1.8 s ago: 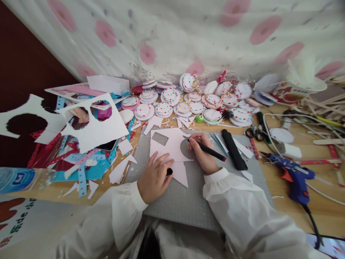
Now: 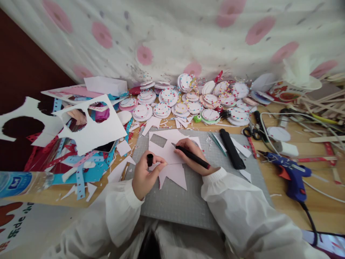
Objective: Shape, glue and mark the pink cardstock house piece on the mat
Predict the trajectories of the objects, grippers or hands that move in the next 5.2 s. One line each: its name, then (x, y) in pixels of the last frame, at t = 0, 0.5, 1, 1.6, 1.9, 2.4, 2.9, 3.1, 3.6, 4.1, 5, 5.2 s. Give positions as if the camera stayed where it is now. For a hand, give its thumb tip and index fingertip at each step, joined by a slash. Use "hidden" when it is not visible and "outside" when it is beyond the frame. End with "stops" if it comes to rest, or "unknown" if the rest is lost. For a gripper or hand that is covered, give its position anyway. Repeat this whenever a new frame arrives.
black marker with red end: (191, 155) (191, 156) (191, 155) (191, 156) (192, 156) (201, 159) (191, 160) (200, 157) (209, 149) (189, 161) stops
black marker cap: (150, 159) (146, 158) (150, 160) (147, 160) (146, 158) (151, 146) (154, 147) (153, 146) (160, 171) (164, 181) (157, 179) (156, 181)
left hand: (163, 162)/(154, 165) (165, 164)/(151, 163) (160, 161)/(154, 165) (162, 165)/(150, 165) (160, 160)/(151, 163) (167, 150)/(156, 152) (169, 150)/(158, 152) (168, 149)/(157, 150) (170, 169)/(170, 166) (171, 181)/(172, 164) (164, 177)/(164, 160) (163, 178)/(163, 161)
right hand: (176, 151)/(177, 147) (176, 151)/(177, 147) (176, 151)/(177, 147) (177, 151)/(178, 147) (177, 151)/(178, 147) (185, 150)/(185, 146) (178, 153)/(182, 151) (187, 147)/(193, 146) (195, 143)/(201, 139) (193, 155)/(178, 149) (187, 153)/(184, 151) (187, 152)/(183, 151)

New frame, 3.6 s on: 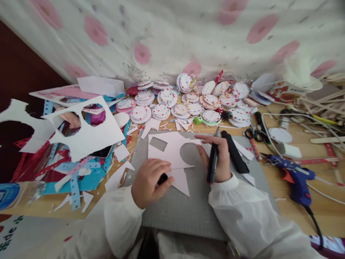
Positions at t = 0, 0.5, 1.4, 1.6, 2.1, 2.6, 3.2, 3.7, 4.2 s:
black marker with red end: (213, 155) (191, 166) (195, 164) (194, 164) (193, 162) (201, 157) (211, 160) (265, 148) (242, 148)
black marker cap: (162, 178) (166, 188) (159, 186) (157, 188) (162, 176) (175, 193) (180, 159) (70, 167) (83, 155)
left hand: (172, 177)/(173, 173) (173, 188)/(174, 169) (166, 184)/(165, 166) (164, 185)/(164, 167) (169, 176)/(171, 160) (185, 196)/(187, 180) (193, 155)/(194, 157) (88, 158)/(88, 175) (101, 145)/(99, 165)
right hand: (198, 148)/(205, 144) (195, 159)/(180, 153) (190, 157)/(186, 155) (189, 156)/(185, 156) (187, 155)/(186, 155) (191, 149)/(192, 149) (192, 153)/(195, 148) (239, 133)/(242, 131) (225, 137)/(223, 133)

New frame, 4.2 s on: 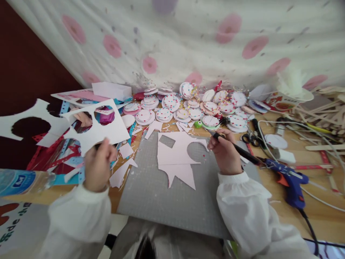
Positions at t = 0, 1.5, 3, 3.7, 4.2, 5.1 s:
black marker with red end: (235, 147) (190, 153) (192, 152) (185, 157) (185, 157) (182, 158)
black marker cap: (98, 146) (155, 126) stops
left hand: (113, 139)/(109, 156) (163, 123)/(155, 134) stops
right hand: (220, 137)/(219, 134) (173, 145)/(181, 151) (176, 143)/(183, 151) (171, 150)/(178, 155) (171, 149)/(178, 155) (167, 152)/(174, 157)

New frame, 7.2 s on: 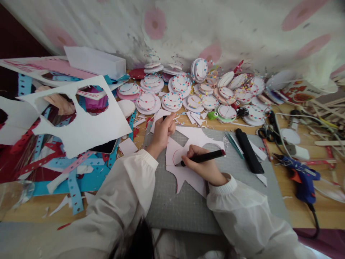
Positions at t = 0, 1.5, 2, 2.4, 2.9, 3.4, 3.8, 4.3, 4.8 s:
black marker with red end: (202, 158) (203, 158) (205, 157) (205, 158) (207, 157) (221, 150) (209, 154) (208, 156) (212, 156)
right hand: (181, 157)/(192, 161) (182, 157)/(193, 160) (186, 160)/(196, 162) (186, 161)/(195, 162) (189, 161)/(200, 162) (200, 146)/(211, 153) (189, 146)/(196, 151) (189, 148)/(197, 153) (192, 147)/(201, 154)

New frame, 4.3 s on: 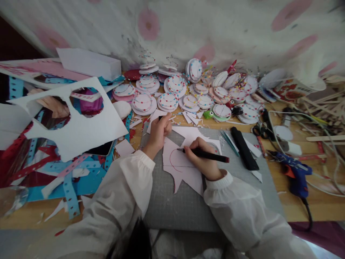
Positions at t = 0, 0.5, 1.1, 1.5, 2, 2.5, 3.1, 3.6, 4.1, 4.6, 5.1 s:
black marker with red end: (204, 155) (208, 155) (214, 155) (216, 156) (218, 156) (218, 157) (216, 158) (220, 157) (208, 161) (213, 156) (214, 156)
right hand: (185, 147)/(193, 152) (188, 147)/(197, 153) (194, 147)/(203, 153) (196, 149)/(205, 154) (198, 151)/(207, 157) (197, 154)/(207, 159) (197, 156)/(207, 160) (198, 157)/(210, 160) (189, 163)/(200, 165) (195, 160)/(204, 160) (192, 154)/(205, 160)

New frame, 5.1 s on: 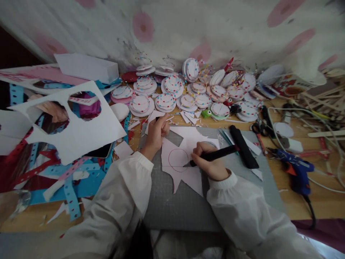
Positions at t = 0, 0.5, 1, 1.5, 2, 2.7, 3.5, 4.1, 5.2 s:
black marker with red end: (212, 156) (198, 163) (199, 162) (200, 163) (206, 157) (214, 151) (207, 158) (207, 158) (249, 172)
black marker cap: (158, 119) (158, 118) (158, 119) (158, 119) (158, 119) (158, 118) (158, 118) (158, 118) (173, 164)
left hand: (169, 113)/(159, 128) (170, 114)/(160, 128) (170, 114)/(160, 129) (170, 114)/(159, 129) (169, 114)/(160, 129) (169, 114)/(159, 128) (170, 113)/(159, 129) (169, 113)/(159, 128) (180, 160)/(172, 172)
right hand: (190, 155)/(203, 160) (177, 161)/(188, 165) (179, 161)/(190, 165) (180, 162)/(190, 165) (190, 162)/(198, 163) (196, 153)/(204, 155) (189, 162)/(199, 163) (190, 161)/(199, 162) (246, 160)/(245, 169)

